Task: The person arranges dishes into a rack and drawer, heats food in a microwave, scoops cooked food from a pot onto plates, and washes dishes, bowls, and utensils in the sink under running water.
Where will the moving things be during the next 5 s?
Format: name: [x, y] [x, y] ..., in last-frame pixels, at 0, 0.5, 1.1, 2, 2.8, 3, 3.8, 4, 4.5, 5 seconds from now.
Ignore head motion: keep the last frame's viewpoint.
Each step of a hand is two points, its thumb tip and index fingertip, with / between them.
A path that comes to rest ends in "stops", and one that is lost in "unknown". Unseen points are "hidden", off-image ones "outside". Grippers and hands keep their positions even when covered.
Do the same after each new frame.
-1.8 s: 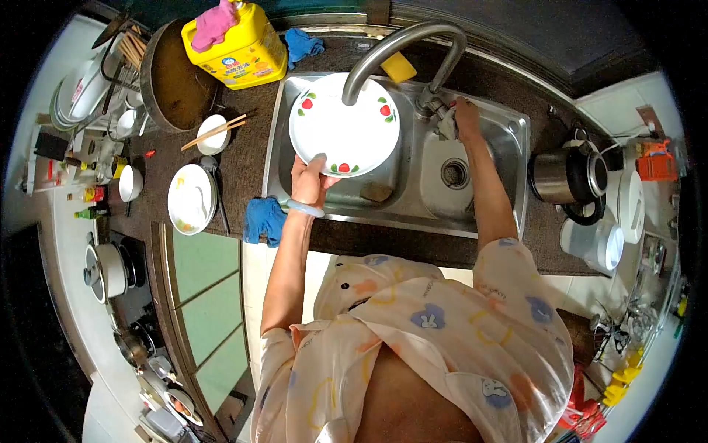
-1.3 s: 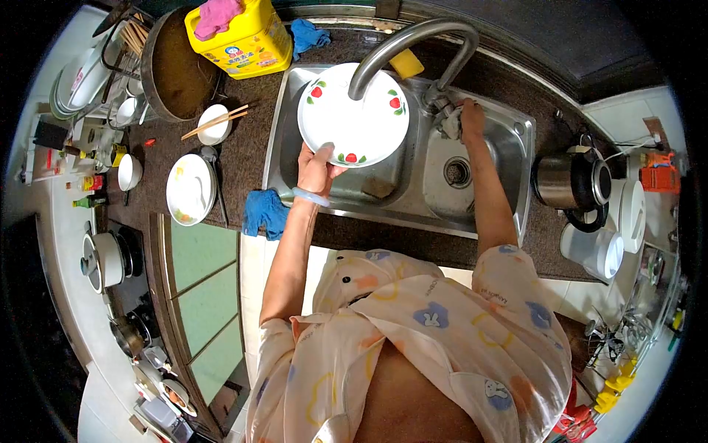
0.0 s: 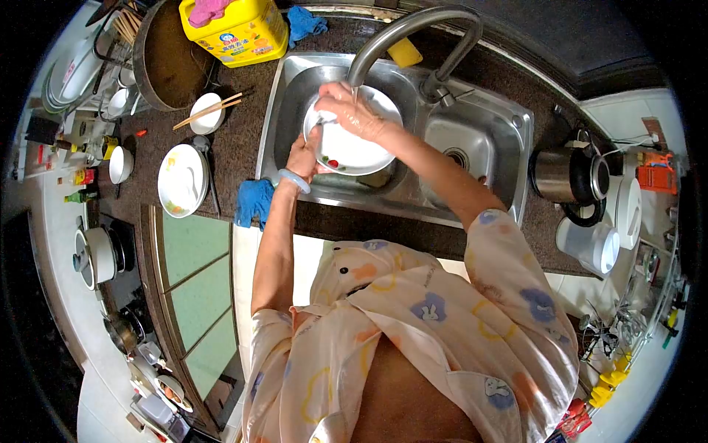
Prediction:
white plate with red fruit pattern: [353, 132] [342, 125] [329, 128] [338, 114] [334, 107] [334, 114] [352, 125] [347, 122] [340, 124] [328, 123]
white and grey dishcloth: [326, 115] [356, 101] [359, 109] [371, 108] [374, 102] [370, 117] [328, 109] [326, 133] [352, 95] [344, 150]
left hand: [315, 129]/[323, 132] [309, 124]/[316, 127] [296, 125]/[299, 123] [322, 135]/[319, 123] [326, 129]/[325, 130] [330, 136]/[326, 130] [325, 127]/[337, 131] [310, 125]/[332, 133] [305, 126]/[324, 132] [291, 128]/[303, 128]
right hand: [335, 116]/[322, 109] [356, 108]/[353, 97] [360, 107]/[355, 101] [359, 117]/[363, 108] [368, 112]/[374, 102] [360, 121]/[365, 114] [333, 118]/[332, 100] [324, 142]/[323, 130] [334, 113]/[332, 101] [347, 149]/[342, 143]

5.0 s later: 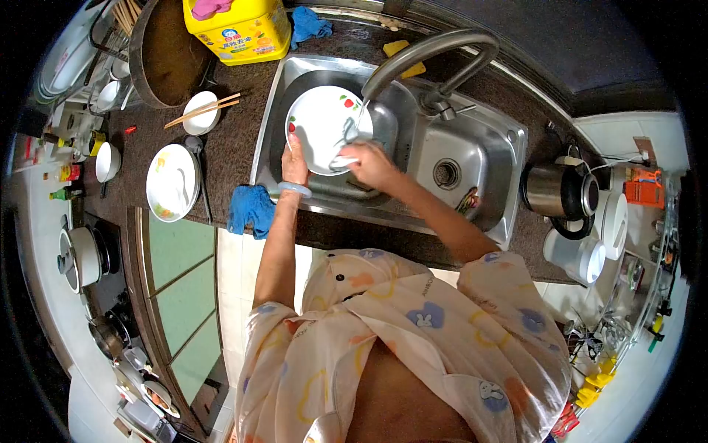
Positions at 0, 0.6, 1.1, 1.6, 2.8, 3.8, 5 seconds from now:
white plate with red fruit pattern: [329, 131] [340, 140] [342, 125] [340, 145] [328, 151] [333, 131] [338, 131]
white and grey dishcloth: [344, 159] [358, 112] [375, 133] [331, 129] [355, 106] hidden [352, 159]
left hand: [291, 134]/[302, 135] [320, 126]/[321, 117] [330, 145]/[323, 138] [320, 133]/[322, 122] [330, 157]/[325, 147] [326, 141]/[321, 139] [343, 151]/[336, 141]
right hand: [347, 159]/[343, 153] [362, 124]/[361, 107] [367, 140]/[374, 130] [345, 118]/[325, 103] [351, 119]/[347, 100] [372, 127]/[346, 128] [360, 131]/[352, 132]

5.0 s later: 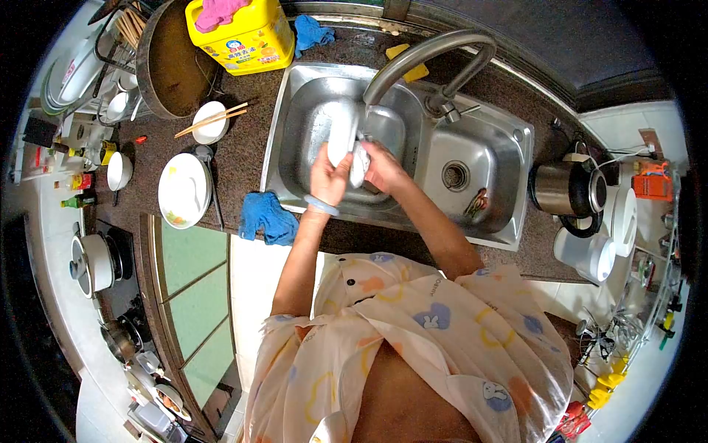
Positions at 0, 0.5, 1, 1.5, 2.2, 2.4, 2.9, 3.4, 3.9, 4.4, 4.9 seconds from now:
white plate with red fruit pattern: [344, 137] [352, 142] [326, 149] [240, 172] [303, 159] [350, 149] [320, 168] [345, 198] [254, 342] [201, 418] [177, 421]
white and grey dishcloth: [360, 164] [348, 156] [338, 150] [328, 144] [244, 173] stops
left hand: [350, 156]/[343, 147] [363, 185]/[353, 158] [307, 180]/[309, 179] [231, 217]/[223, 210] [283, 193]/[286, 186] [326, 176]/[326, 170] [299, 209]/[287, 187] [300, 237]/[291, 221] [250, 366]/[235, 364] [212, 430]/[202, 435] [190, 435]/[188, 429]
right hand: [366, 136]/[359, 138] [384, 142]/[383, 135] [372, 123]/[354, 127] [317, 132]/[322, 127] [435, 144]/[433, 141] [468, 124]/[469, 118] [453, 105]/[465, 101] [385, 151]/[365, 161] [261, 306]/[254, 308] [184, 401]/[182, 397] [164, 412]/[163, 410]

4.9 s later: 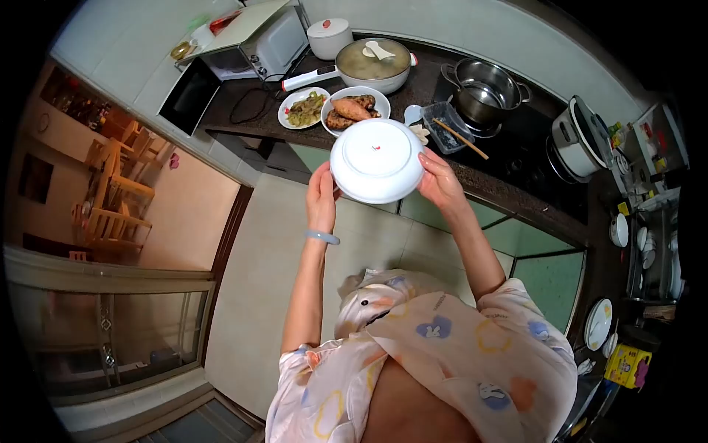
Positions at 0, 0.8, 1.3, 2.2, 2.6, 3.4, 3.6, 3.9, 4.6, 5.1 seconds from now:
white plate with red fruit pattern: [377, 161] [350, 105] [351, 105] [351, 104] [351, 104] [349, 109] [330, 108] [267, 114] [210, 92] [219, 71]
white bowl of sweet potato and meat: [355, 109] hidden hidden hidden hidden [350, 136] [329, 139] [261, 144] [206, 114] [216, 84]
left hand: [327, 172]/[331, 164] [333, 104]/[328, 100] [335, 107]/[328, 99] [334, 108]/[328, 93] [332, 105]/[327, 91] [338, 98]/[336, 95] [315, 95]/[316, 94] [252, 108]/[256, 104] [201, 93]/[204, 95] [213, 64]/[216, 67]
right hand: [422, 154]/[411, 142] [377, 113]/[378, 109] [376, 109]/[375, 108] [362, 112]/[383, 130] [367, 117]/[383, 132] [355, 115]/[372, 116] [340, 115]/[361, 116] [270, 117]/[296, 115] [207, 86]/[226, 84] [217, 61]/[234, 63]

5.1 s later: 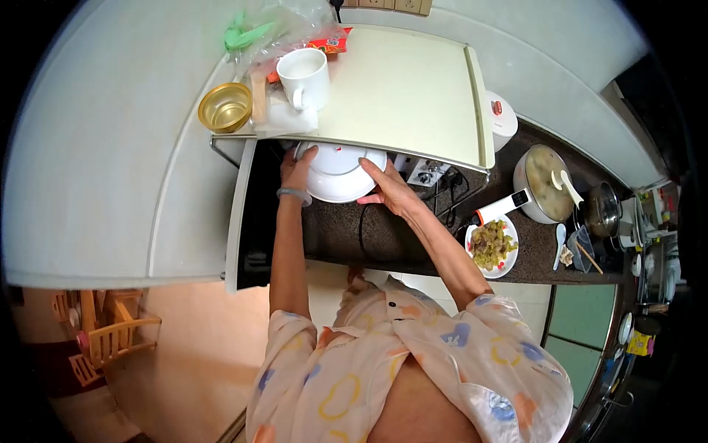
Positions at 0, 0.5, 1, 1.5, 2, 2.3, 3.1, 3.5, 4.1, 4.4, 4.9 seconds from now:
white bowl of sweet potato and meat: [340, 198] [337, 165] hidden hidden hidden hidden hidden hidden hidden hidden hidden
white microwave door with dark window: [250, 213] [250, 213] [250, 213] [250, 213] [250, 213] [256, 214] [345, 184] [341, 157] stops
left hand: [314, 147]/[304, 145] [312, 110]/[308, 112] [310, 108]/[303, 110] [310, 112]/[303, 113] [318, 140]/[309, 133] [253, 209]/[242, 194] [400, 224]/[394, 220] [418, 169]/[405, 166] [382, 226]/[376, 214] [382, 234]/[377, 221] [383, 234]/[378, 222]
right hand: [365, 160]/[370, 154] [363, 135]/[358, 138] [382, 117]/[373, 121] [387, 117]/[379, 120] [347, 175]/[352, 171] [366, 245]/[365, 230] [409, 274]/[407, 261] [407, 241]/[412, 233] [424, 175]/[427, 184] [426, 180]/[423, 181] [422, 176]/[413, 188]

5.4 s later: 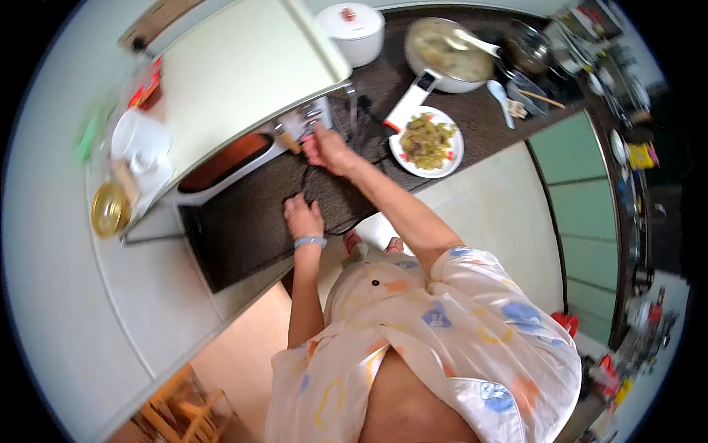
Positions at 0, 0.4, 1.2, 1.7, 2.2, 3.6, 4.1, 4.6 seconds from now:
glass pan lid with white handle: [449, 49] [449, 49] [452, 50] [472, 49] [533, 110] [491, 125] stops
white plate for green vegetables: [427, 142] [427, 142] [427, 142] [427, 142] [455, 158] [438, 26] [448, 22] [464, 16]
white plastic rice paddle: [499, 97] [499, 97] [499, 97] [499, 97] hidden [500, 93] [498, 93] [480, 14]
left hand: [314, 203]/[301, 194] [316, 205]/[305, 195] [416, 181]/[410, 181] [417, 170]/[413, 169] [444, 191]/[439, 183] [422, 17]/[412, 15] [436, 11]/[428, 5] [455, 6]/outside
right hand: [317, 122]/[304, 142] [312, 143]/[308, 161] [476, 49]/[479, 37] [497, 44]/[496, 35] [556, 108]/[556, 100] [516, 110]/[521, 109] [515, 113]/[514, 109] [526, 47]/[527, 31]

